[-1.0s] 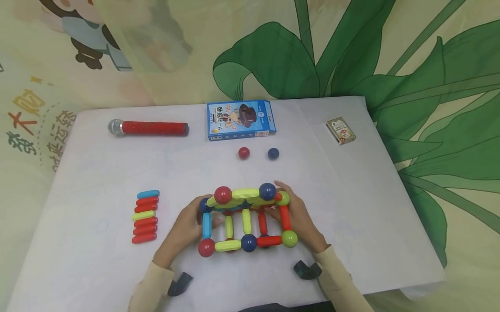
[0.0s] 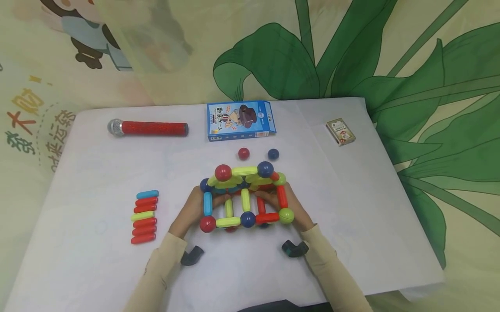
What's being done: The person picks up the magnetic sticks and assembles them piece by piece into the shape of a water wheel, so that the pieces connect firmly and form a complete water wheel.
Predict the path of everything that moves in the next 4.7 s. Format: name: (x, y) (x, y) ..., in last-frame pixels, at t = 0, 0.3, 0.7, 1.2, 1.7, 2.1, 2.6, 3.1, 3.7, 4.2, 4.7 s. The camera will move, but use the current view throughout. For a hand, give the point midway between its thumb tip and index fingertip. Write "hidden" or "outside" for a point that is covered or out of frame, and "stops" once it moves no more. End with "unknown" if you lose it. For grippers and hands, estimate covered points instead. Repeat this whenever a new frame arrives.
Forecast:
light blue magnetic stick: (148, 195) (148, 195) (148, 195) (149, 191) (202, 196) (237, 213) stops
red magnetic stick: (146, 202) (146, 202) (146, 202) (146, 202) (146, 202) (146, 202) (146, 202) (151, 199) (192, 181) (227, 190) (224, 189)
left hand: (228, 189) (229, 188) (167, 185) (151, 187) (196, 192) (236, 213) (146, 189) (149, 194) (188, 172) (217, 174) (215, 175)
right hand: (253, 187) (254, 185) (273, 188) (276, 184) stops

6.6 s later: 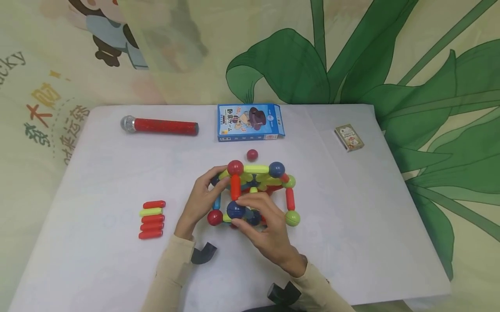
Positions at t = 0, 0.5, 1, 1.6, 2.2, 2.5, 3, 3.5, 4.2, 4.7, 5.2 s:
red magnetic stick: (154, 205) (154, 205) (154, 205) (155, 205) (160, 192) (198, 183) (252, 195) (273, 212) (270, 215) stops
yellow-green magnetic stick: (151, 211) (151, 211) (151, 211) (151, 211) (151, 211) (151, 211) (151, 211) (151, 211) (158, 208) (243, 186) (279, 188)
left hand: (230, 174) (230, 174) (186, 171) (149, 201) (161, 189) (194, 182) (249, 191) (161, 187) (155, 203) (232, 181) (209, 173)
right hand: (234, 212) (235, 207) (258, 203) (318, 181) (318, 183) (309, 179) (262, 194) (274, 210) (290, 199) (259, 188) (286, 175)

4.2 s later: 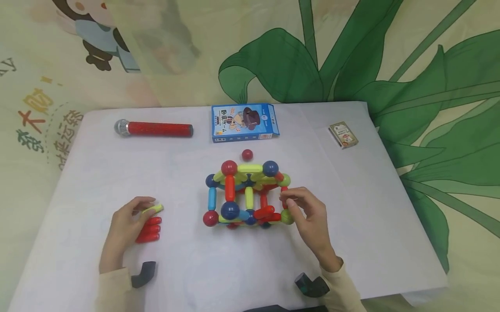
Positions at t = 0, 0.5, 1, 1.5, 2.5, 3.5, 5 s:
yellow-green magnetic stick: (152, 211) (234, 186) (272, 187) stops
dark red magnetic ball: (247, 155) (247, 155) (247, 155) (247, 155) (247, 155) (293, 158) (274, 210)
left hand: (151, 206) (225, 181) (202, 174) (167, 183) (149, 215) (150, 210) (154, 203)
right hand: (284, 198) (252, 187) (279, 174) (277, 173) (292, 170) (289, 159) (270, 214)

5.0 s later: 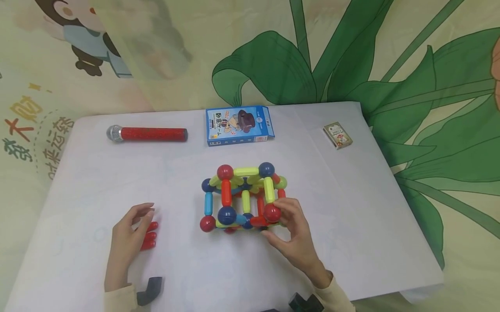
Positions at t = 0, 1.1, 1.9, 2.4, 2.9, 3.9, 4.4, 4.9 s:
red magnetic stick: (151, 226) (146, 228) (211, 218) (214, 219) stops
red magnetic stick: (150, 236) (150, 236) (150, 236) (150, 236) (150, 236) (242, 210) (253, 213) (252, 214)
left hand: (150, 209) (147, 224) (211, 218) (217, 218) (161, 217) (244, 211) (262, 216) (225, 211)
right hand: (267, 217) (298, 196) (313, 178) (311, 178) (309, 179) (308, 180) (308, 180) (284, 202)

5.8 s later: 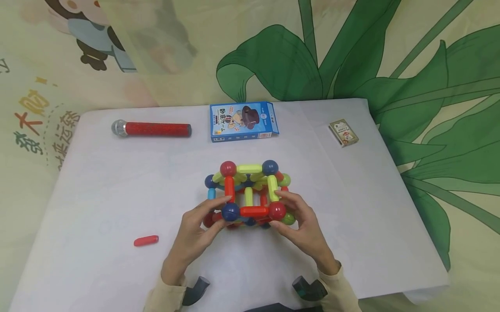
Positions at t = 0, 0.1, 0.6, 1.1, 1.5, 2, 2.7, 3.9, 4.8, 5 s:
red magnetic stick: (146, 240) (146, 240) (146, 240) (146, 240) (149, 232) (239, 183) (292, 191) (290, 213) stops
left hand: (230, 212) (229, 213) (225, 213) (147, 236) (141, 232) (225, 179) (231, 176) (282, 216) stops
right hand: (273, 209) (272, 209) (272, 209) (308, 189) (312, 181) (256, 183) (293, 199) (290, 222) (285, 216) (283, 215)

